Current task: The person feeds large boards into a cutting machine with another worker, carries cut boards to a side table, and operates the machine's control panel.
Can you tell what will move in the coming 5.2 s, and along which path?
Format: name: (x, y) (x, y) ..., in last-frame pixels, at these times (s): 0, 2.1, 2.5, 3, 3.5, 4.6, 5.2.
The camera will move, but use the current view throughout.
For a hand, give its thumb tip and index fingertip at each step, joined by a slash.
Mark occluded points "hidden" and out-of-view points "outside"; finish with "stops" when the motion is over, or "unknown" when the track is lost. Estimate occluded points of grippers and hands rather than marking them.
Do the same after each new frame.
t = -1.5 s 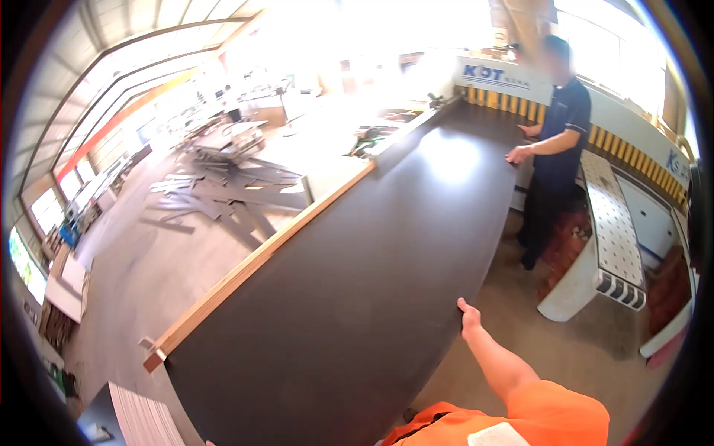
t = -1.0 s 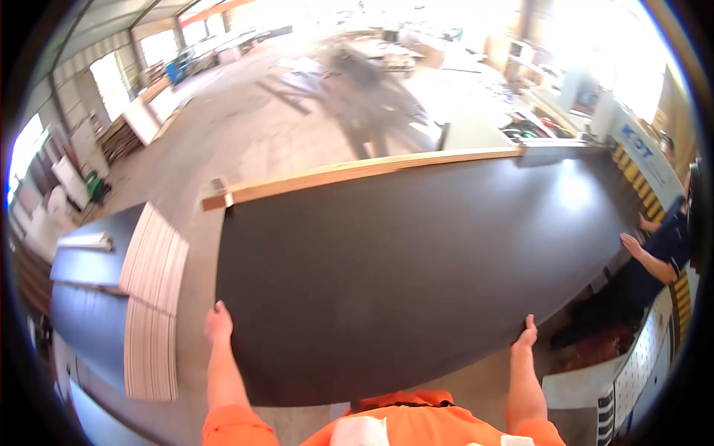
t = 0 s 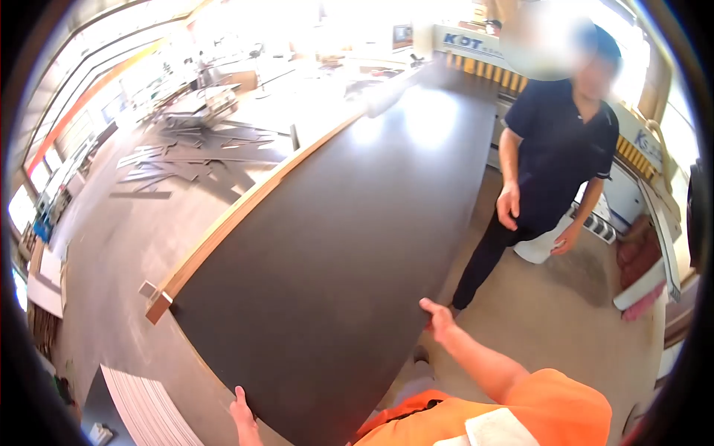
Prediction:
large black laminated board: (351, 245) (597, 361) (617, 284) (617, 284) (617, 284) (503, 114) (500, 152)
left hand: (236, 386)/(248, 392) outside/(376, 445) (426, 421)/(415, 414) (473, 279)/(463, 278) (472, 159)/(467, 159) (428, 115)/(415, 109) (418, 181)/(398, 187)
right hand: (423, 300)/(419, 306) outside outside (542, 332)/(535, 334) (530, 157)/(525, 160) (540, 161)/(539, 164) (558, 198)/(553, 199)

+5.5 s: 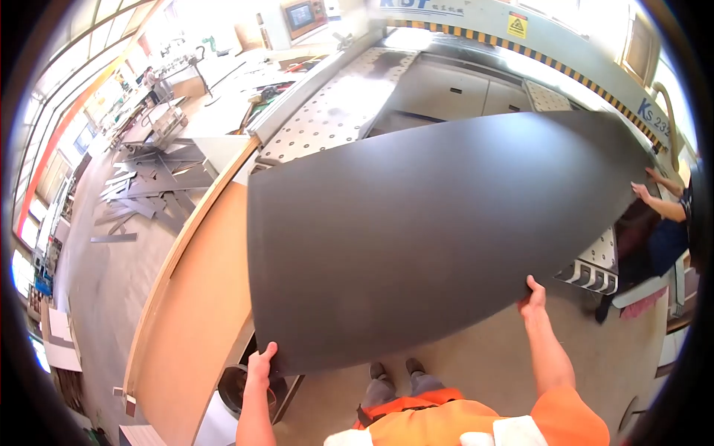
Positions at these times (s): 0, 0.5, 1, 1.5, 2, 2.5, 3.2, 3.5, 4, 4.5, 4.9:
large black laminated board: (435, 229) (444, 227) (363, 268) (282, 339) (238, 359) (218, 363) (246, 344) (231, 353) (188, 397) (164, 434) (165, 431)
left hand: (273, 343)/(276, 345) (274, 374)/(282, 371) (267, 426)/(277, 424) outside outside outside (138, 411)/(130, 406) (157, 440)/(159, 441) outside stops
right hand: (529, 275)/(521, 270) (517, 257)/(510, 257) (487, 259)/(477, 260) (437, 287)/(428, 289) (390, 304)/(385, 304) (356, 318)/(353, 318) (322, 391)/(324, 388) (305, 409)/(308, 405) (309, 414)/(311, 408) (217, 366)/(209, 348) (165, 424)/(152, 409)

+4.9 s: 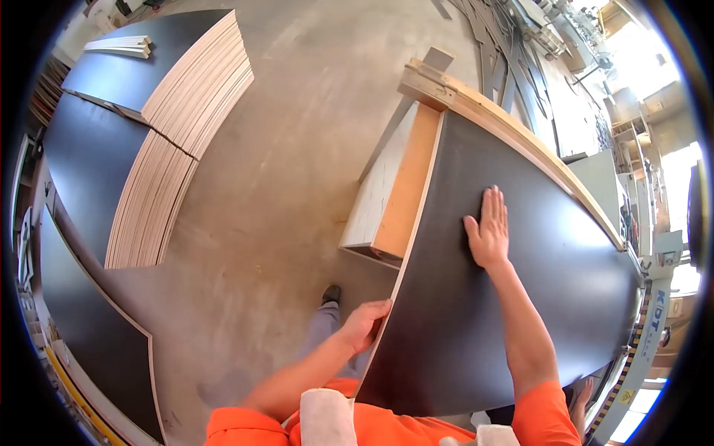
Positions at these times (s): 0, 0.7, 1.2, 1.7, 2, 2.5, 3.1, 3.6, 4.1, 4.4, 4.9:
large black laminated board: (519, 273) (548, 292) (552, 293) (542, 305) (558, 302) (568, 302) (567, 319) (576, 304) (565, 332) (538, 349) (522, 360)
left hand: (388, 301)/(403, 306) (409, 318)/(392, 293) (395, 334)/(378, 322) (391, 363)/(379, 350) (382, 360)/(374, 346) (382, 364)/(372, 352) (404, 375)/(397, 365) (396, 370)/(380, 356) (385, 360)/(379, 354) (384, 358)/(377, 341) (354, 414)/(355, 389)
right hand: (470, 217)/(492, 191) (439, 223)/(461, 188) (446, 228)/(468, 193) (442, 233)/(465, 196) (442, 230)/(465, 194) (454, 233)/(474, 198) (460, 237)/(476, 203) (458, 237)/(474, 202) (430, 368)/(450, 333) (381, 443)/(401, 424) (392, 416)/(383, 406)

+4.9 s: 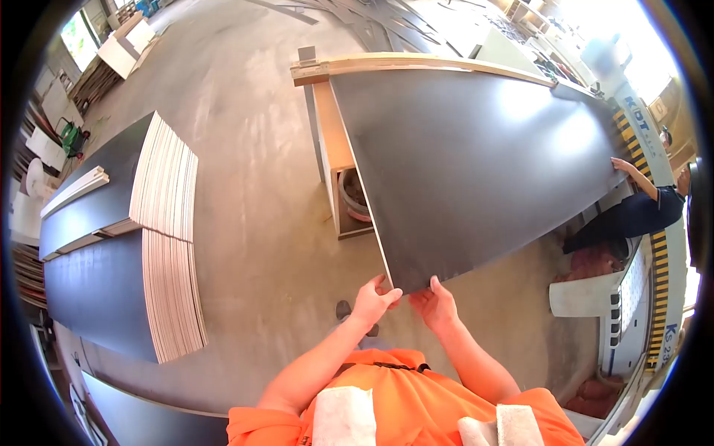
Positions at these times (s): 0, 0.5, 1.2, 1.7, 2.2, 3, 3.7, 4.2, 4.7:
large black laminated board: (480, 162) (501, 176) (512, 145) (514, 133) (514, 128) (515, 129) (514, 126) (492, 130) (456, 173)
left hand: (399, 291)/(389, 276) (275, 365)/(274, 367) (340, 232)/(342, 241) (363, 168)/(371, 178) (364, 159)/(371, 166) (364, 161)/(369, 167) (365, 161)/(369, 167) (370, 170)/(370, 176) (360, 193)/(367, 197)
right hand: (432, 279)/(422, 280) (429, 272)/(422, 275) (430, 274)/(422, 275) (429, 272)/(424, 273) (429, 273)/(424, 273) (429, 272)/(424, 273) (431, 270)/(426, 270) (438, 273)/(431, 273) (440, 343)/(428, 338)

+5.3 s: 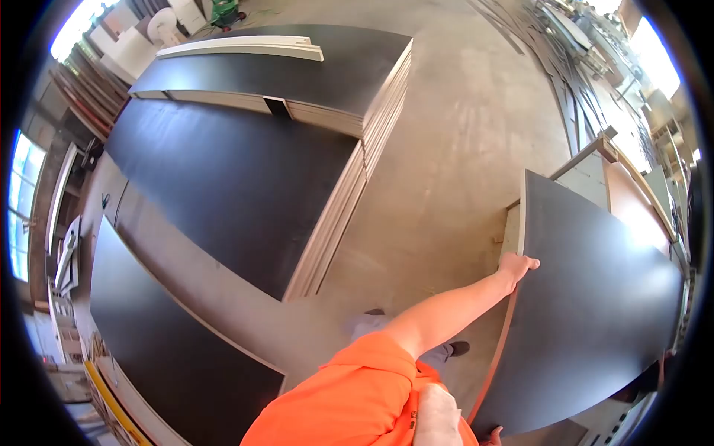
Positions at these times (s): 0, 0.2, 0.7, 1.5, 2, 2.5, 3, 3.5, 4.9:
large black laminated board: (597, 301) (549, 327) (254, 322) (96, 196) (86, 171) (88, 168) (92, 168) (101, 149) (119, 125)
left hand: (530, 265)/(526, 264) (454, 268)/(456, 271) (208, 229)/(217, 234) (101, 177)/(106, 181) (92, 160)/(95, 163) (93, 157)/(94, 159) (94, 156)/(96, 158) (102, 139)/(103, 140) (113, 122)/(116, 121)
right hand: (495, 429)/(482, 423) outside/(412, 441) (215, 420)/(221, 410) (97, 257)/(104, 258) (84, 218)/(89, 221) (75, 215)/(79, 218) (77, 203)/(79, 205) (85, 180)/(88, 180) (105, 146)/(108, 146)

